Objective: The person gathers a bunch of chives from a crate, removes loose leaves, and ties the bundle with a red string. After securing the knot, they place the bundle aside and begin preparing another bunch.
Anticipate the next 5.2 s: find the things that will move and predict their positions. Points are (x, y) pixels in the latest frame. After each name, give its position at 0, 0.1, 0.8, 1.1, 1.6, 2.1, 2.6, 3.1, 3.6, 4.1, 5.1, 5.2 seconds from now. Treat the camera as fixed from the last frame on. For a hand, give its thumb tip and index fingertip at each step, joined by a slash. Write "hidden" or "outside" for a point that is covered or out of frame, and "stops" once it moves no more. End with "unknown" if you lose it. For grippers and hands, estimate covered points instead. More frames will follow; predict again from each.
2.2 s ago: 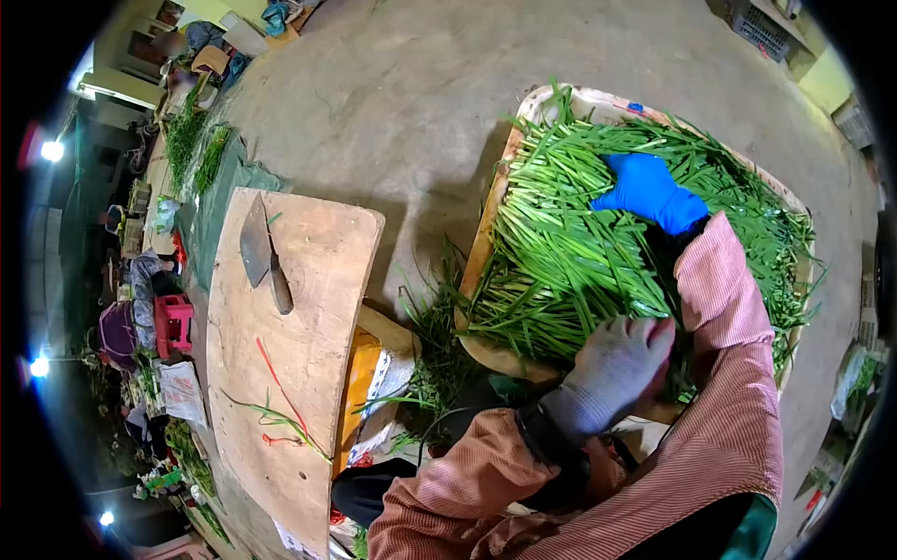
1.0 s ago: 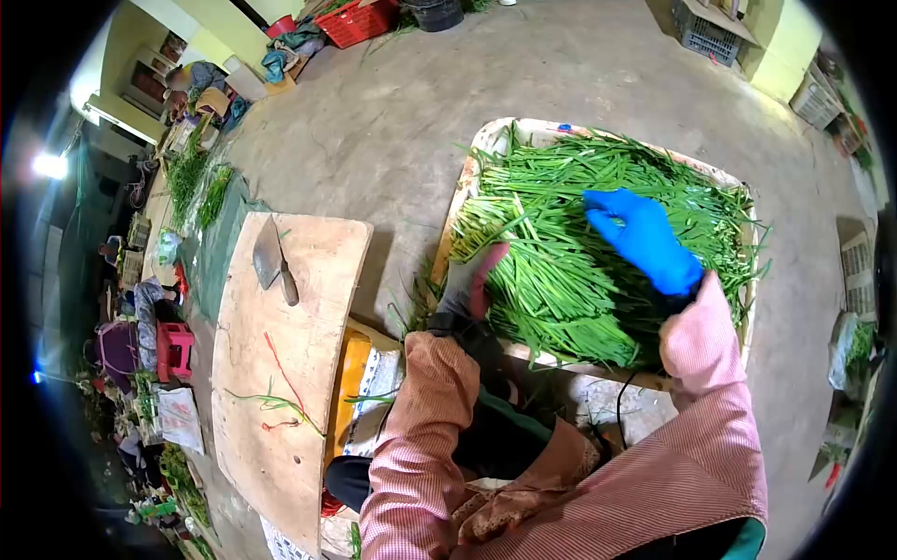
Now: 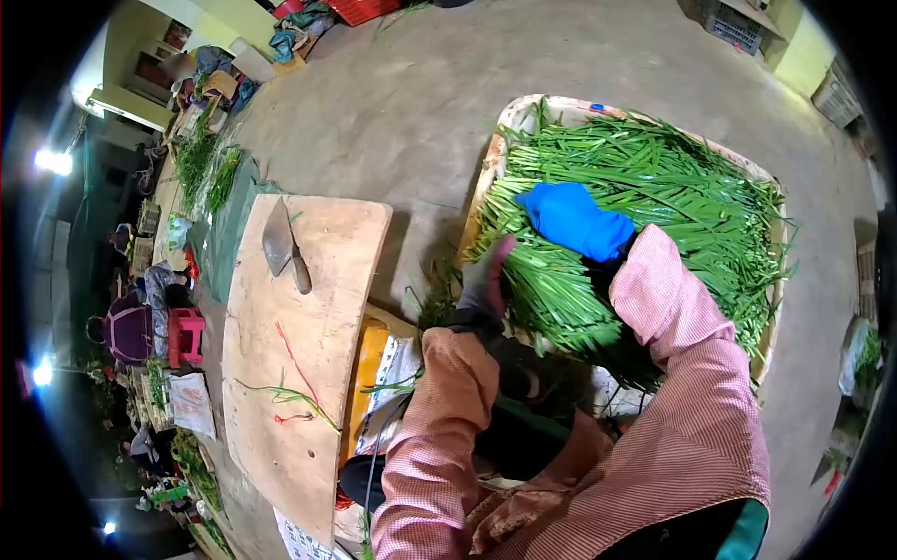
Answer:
bunch of green chives: (549, 277) (546, 283) (567, 306) (563, 271) (796, 227) (743, 217) (338, 418) (315, 402) (194, 293) (208, 275) (240, 481) (265, 494)
left hand: (499, 235)/(513, 232) (504, 240)/(511, 231) (555, 258)/(543, 226) (577, 197)/(576, 167) unknown
right hand: (536, 207)/(518, 199) (529, 216)/(513, 207) (565, 245)/(569, 227) (603, 354)/(633, 210) (815, 392)/(860, 219) unknown

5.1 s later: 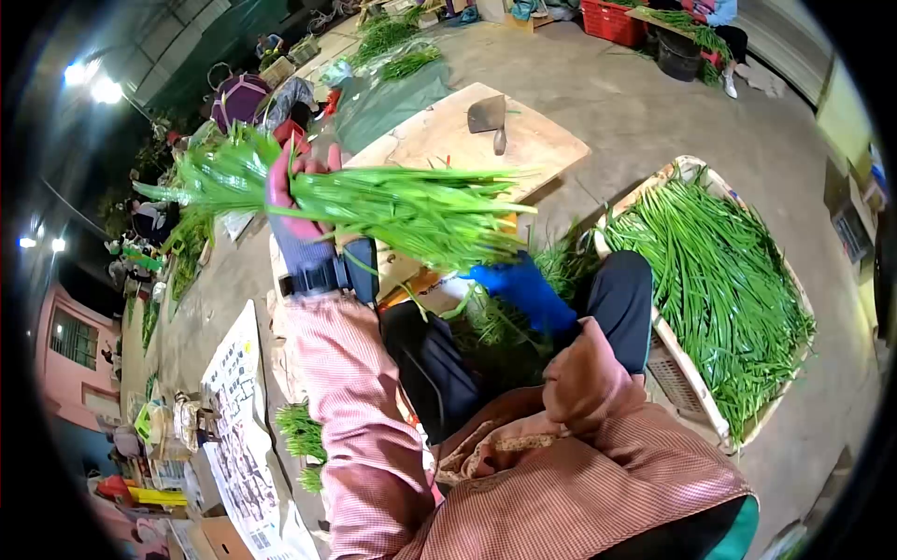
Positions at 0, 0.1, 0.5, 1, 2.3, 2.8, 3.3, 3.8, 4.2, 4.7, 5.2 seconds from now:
bunch of green chives: (364, 199) (365, 229) (381, 334) (383, 338) (390, 336) (390, 333) (389, 335) (387, 334) (393, 331) stops
left hand: (280, 159)/(292, 166) (273, 198)/(287, 205) (310, 343)/(315, 335) (304, 343)/(313, 341) (320, 354)/(327, 352) (320, 356)/(328, 348) (320, 361)/(330, 349) (320, 363)/(331, 351) (322, 360)/(332, 350) stops
right hand: (470, 265)/(465, 252) (468, 264)/(465, 254) (493, 310)/(500, 315) (423, 388)/(413, 347) (476, 356)/(474, 359) (468, 334)/(465, 329) (466, 335)/(470, 345) (581, 240)/(579, 246) (488, 347)/(484, 327) (448, 350)/(442, 333) (427, 355)/(423, 338)

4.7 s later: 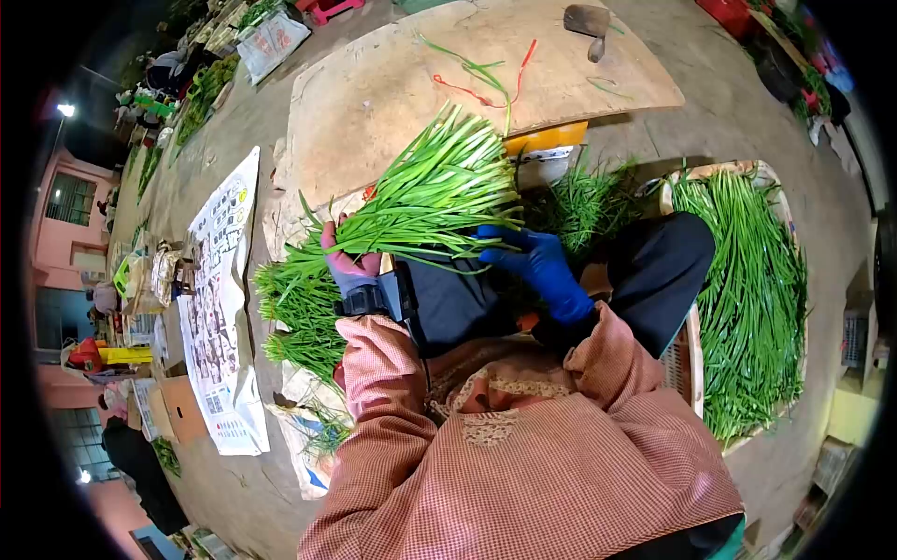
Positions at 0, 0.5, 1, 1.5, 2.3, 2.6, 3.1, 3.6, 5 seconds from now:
bunch of green chives: (418, 202) (413, 201) (413, 203) (414, 203) (417, 208) (416, 213) (410, 215) (416, 218) (412, 226)
loose chive stalk: hidden hidden hidden hidden hidden (518, 265) (604, 178) (645, 39) (537, 70)
left hand: (328, 219)/(343, 212) (329, 222)/(344, 214) (329, 223)/(344, 213) (328, 223)/(345, 214) (332, 224)/(344, 215) (329, 221)/(340, 213) (323, 232)/(334, 219) (321, 230)/(333, 219) (325, 249)/(336, 231)
right hand: (487, 250)/(484, 227) (460, 248)/(459, 225) (473, 240)/(467, 233) (476, 230)/(469, 219) (476, 299)/(476, 282) (552, 266)/(548, 255) (650, 192)/(649, 195) (685, 38)/(685, 24) (493, 202)/(493, 197)

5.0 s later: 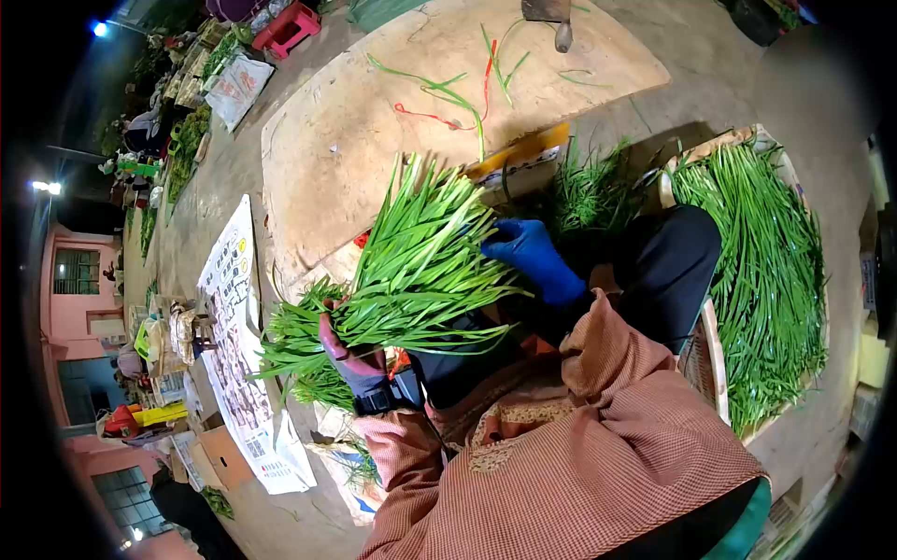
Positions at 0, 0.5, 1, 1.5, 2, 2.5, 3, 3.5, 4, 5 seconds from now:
bunch of green chives: (404, 277) (405, 286) (396, 297) (395, 301) (393, 299) (400, 292) (398, 289) (397, 289) (399, 295) (385, 294)
left hand: (322, 320)/(329, 297) (325, 331)/(334, 311) (320, 345)/(324, 323) (322, 343)/(324, 322) (322, 340)/(327, 321) (328, 331)/(336, 315) (327, 331)/(337, 315) (328, 331)/(336, 314) (327, 338)/(334, 319) (331, 325)/(341, 315)
right hand: (479, 243)/(480, 234) (490, 247)/(479, 235) (561, 218)/(559, 195) (475, 248)/(465, 237) (470, 271)/(468, 259) (463, 332)/(450, 305) (588, 237)/(581, 236) (485, 294)/(479, 295) (502, 252)/(505, 254) (437, 246)/(447, 221)

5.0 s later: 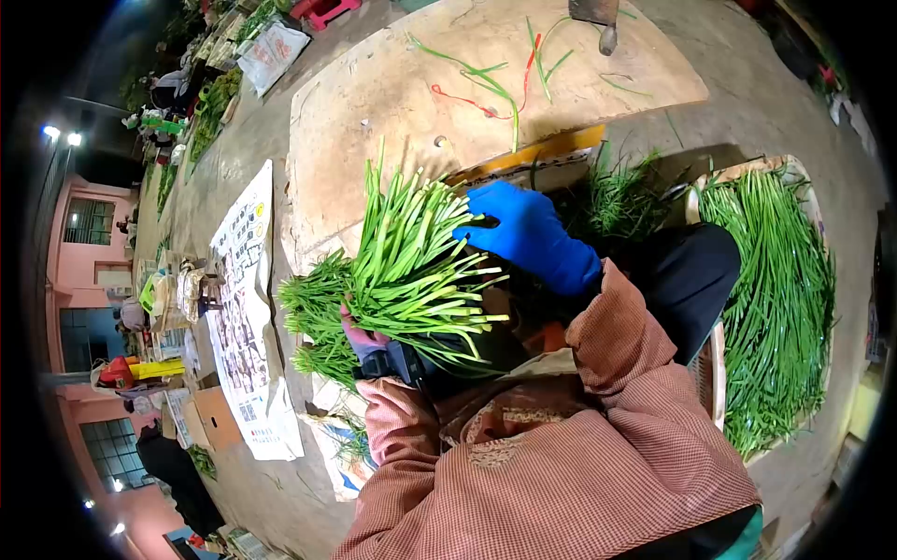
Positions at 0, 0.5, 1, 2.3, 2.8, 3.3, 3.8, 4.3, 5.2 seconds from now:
bunch of green chives: (399, 273) (397, 273) (400, 280) (399, 283) (401, 286) (407, 311) (407, 326) (404, 330) (406, 339)
left hand: (341, 298)/(352, 289) (344, 308)/(352, 293) (338, 304)/(354, 283) (340, 306)/(354, 282) (339, 305)/(353, 282) (326, 296)/(333, 292) (314, 308)/(321, 310) (317, 301)/(324, 301) (321, 305)/(328, 305)
right hand: (460, 230)/(474, 206) (460, 216)/(466, 211) (566, 217)/(574, 193) (475, 257)/(472, 225) (472, 241)/(474, 238) (486, 287)/(478, 270) (506, 268)/(507, 252) (453, 299)/(453, 294) (439, 243)/(439, 245)

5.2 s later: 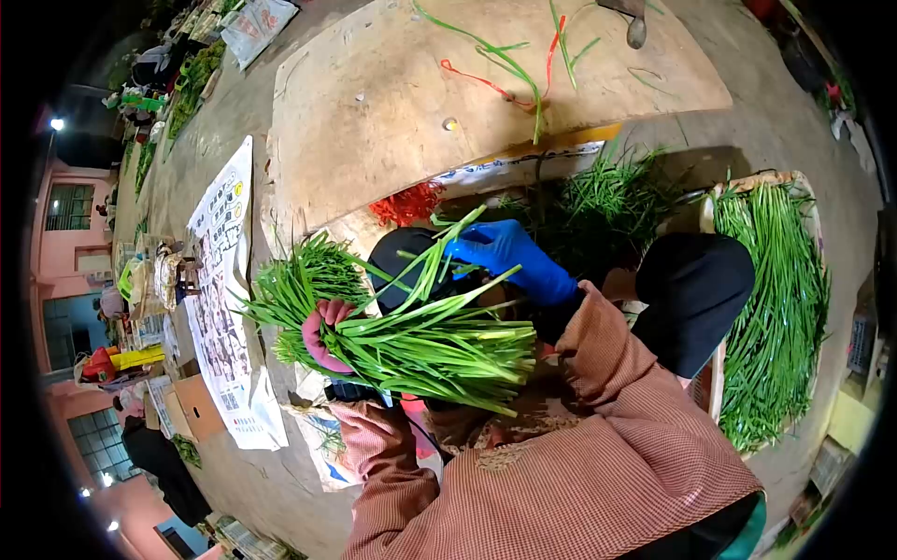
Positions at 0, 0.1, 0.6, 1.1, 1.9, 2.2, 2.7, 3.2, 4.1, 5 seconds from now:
bunch of green chives: (409, 347) (411, 347) (407, 342) (408, 344) (409, 340) (410, 341) (407, 341) (418, 334) (420, 334) (429, 332)
loose chive stalk: hidden hidden hidden hidden hidden hidden hidden hidden (517, 291) (547, 58)
left hand: (312, 311)/(321, 311) (312, 309)/(322, 308) (312, 305)/(322, 304) (316, 305)/(325, 304) (314, 309)/(324, 306) (314, 309)/(325, 308) (316, 311)/(326, 308) (321, 316)/(332, 310) (325, 325)/(339, 317) (333, 330)/(340, 321)
right hand: (451, 244)/(449, 244) (439, 243)/(440, 249) (494, 226)/(498, 199) (526, 196)/(514, 205) (496, 338)/(487, 321) (535, 303)/(535, 296) (485, 317)/(484, 305) (556, 312)/(548, 288) (543, 306)/(536, 292) (655, 92)/(672, 60)

